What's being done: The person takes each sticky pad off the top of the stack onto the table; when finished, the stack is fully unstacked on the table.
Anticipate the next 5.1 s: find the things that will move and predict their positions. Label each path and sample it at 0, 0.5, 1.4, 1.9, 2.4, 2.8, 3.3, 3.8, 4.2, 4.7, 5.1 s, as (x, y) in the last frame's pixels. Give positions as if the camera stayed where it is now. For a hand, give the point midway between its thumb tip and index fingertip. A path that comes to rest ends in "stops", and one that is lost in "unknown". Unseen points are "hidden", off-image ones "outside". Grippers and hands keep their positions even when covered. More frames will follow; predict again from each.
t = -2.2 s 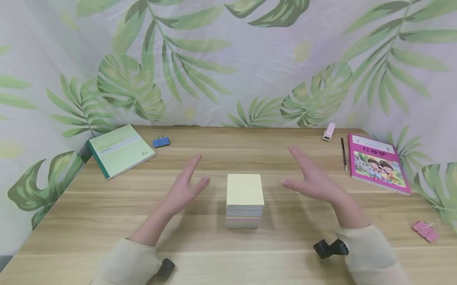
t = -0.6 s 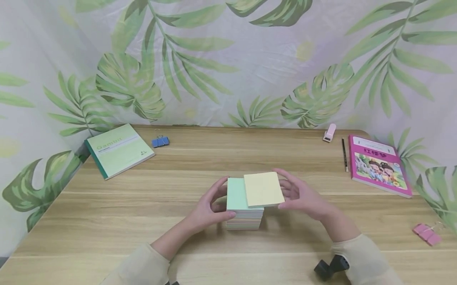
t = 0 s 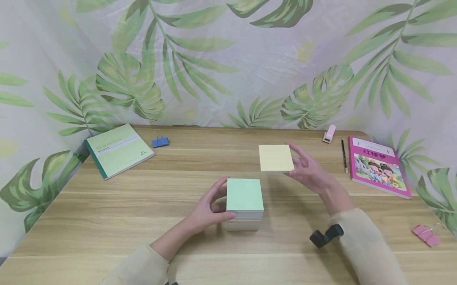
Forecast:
yellow sticky pad: (276, 158) (248, 142) (234, 148) stops
green sticky pad: (245, 195) (245, 195) (245, 195) (245, 195) (245, 195) (245, 195) (245, 195) (262, 194) (277, 169) (273, 148) (269, 144)
right hand: (279, 157) (252, 142) (237, 146) (243, 145) (245, 162) (248, 189) (248, 194) (264, 191) (280, 168) (275, 148) (271, 144)

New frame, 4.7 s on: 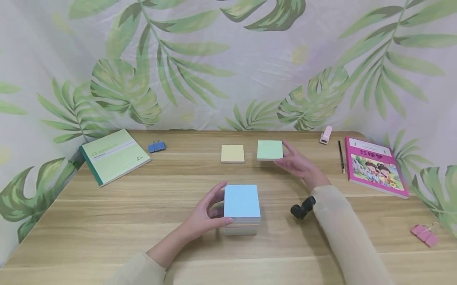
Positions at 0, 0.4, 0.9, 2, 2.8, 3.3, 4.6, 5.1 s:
green sticky pad: (270, 150) (266, 147) (262, 150) stops
blue sticky pad: (241, 201) (241, 201) (241, 201) (241, 201) (242, 202) (254, 201) (293, 152) (286, 152)
right hand: (273, 150) (268, 146) (263, 148) (253, 154) (245, 200) (257, 198) (295, 152) (292, 150)

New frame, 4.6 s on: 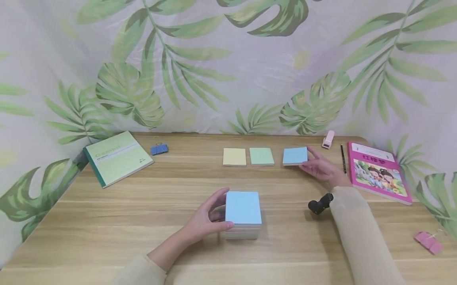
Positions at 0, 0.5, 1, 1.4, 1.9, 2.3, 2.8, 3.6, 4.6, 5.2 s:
blue sticky pad: (243, 207) (243, 207) (243, 207) (243, 207) (245, 207) (247, 207) (278, 191) (322, 150) (316, 155) (316, 155)
right hand: (297, 156) (294, 154) (292, 149) (259, 183) (247, 206) (250, 205) (283, 185) (323, 154) (308, 162) (265, 180)

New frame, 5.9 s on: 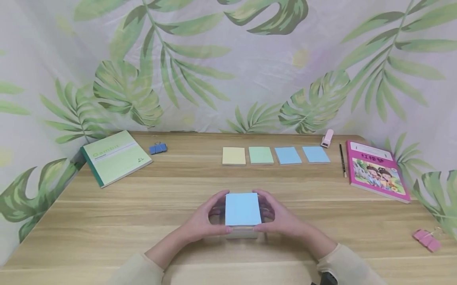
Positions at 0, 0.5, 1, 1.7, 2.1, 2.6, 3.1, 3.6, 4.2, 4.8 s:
blue sticky pad: (243, 209) (257, 204) (253, 172) (233, 177) stops
yellow sticky pad: hidden (240, 212) (240, 212) (240, 212) (240, 212) (240, 212) (242, 211) (251, 211) (269, 182) (264, 177)
right hand: (246, 207) (260, 200) (257, 171) (235, 174) (247, 174) (247, 201) (245, 209) (253, 209) (271, 180) (268, 173)

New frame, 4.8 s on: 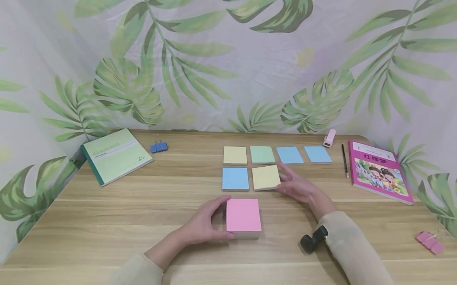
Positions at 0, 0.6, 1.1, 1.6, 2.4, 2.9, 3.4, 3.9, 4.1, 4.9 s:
pink sticky pad: (243, 215) (243, 215) (243, 215) (245, 214) (294, 186) (300, 178) stops
pink sticky pad: hidden hidden hidden hidden (243, 217) (243, 217) (243, 217) (243, 217) (243, 217) (268, 208)
right hand: (269, 173) (260, 190) (246, 210) (246, 213) (297, 182) (302, 175) (300, 173) (255, 206) (247, 211) (270, 202)

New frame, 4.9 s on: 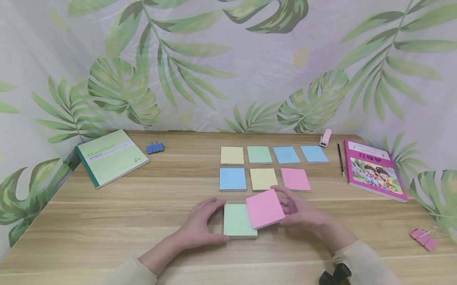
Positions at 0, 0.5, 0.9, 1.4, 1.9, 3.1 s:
pink sticky pad: (266, 208) (319, 174) (330, 172) (325, 179) stops
right hand: (267, 202) (320, 175) (333, 173) (327, 176) (334, 168) (241, 218)

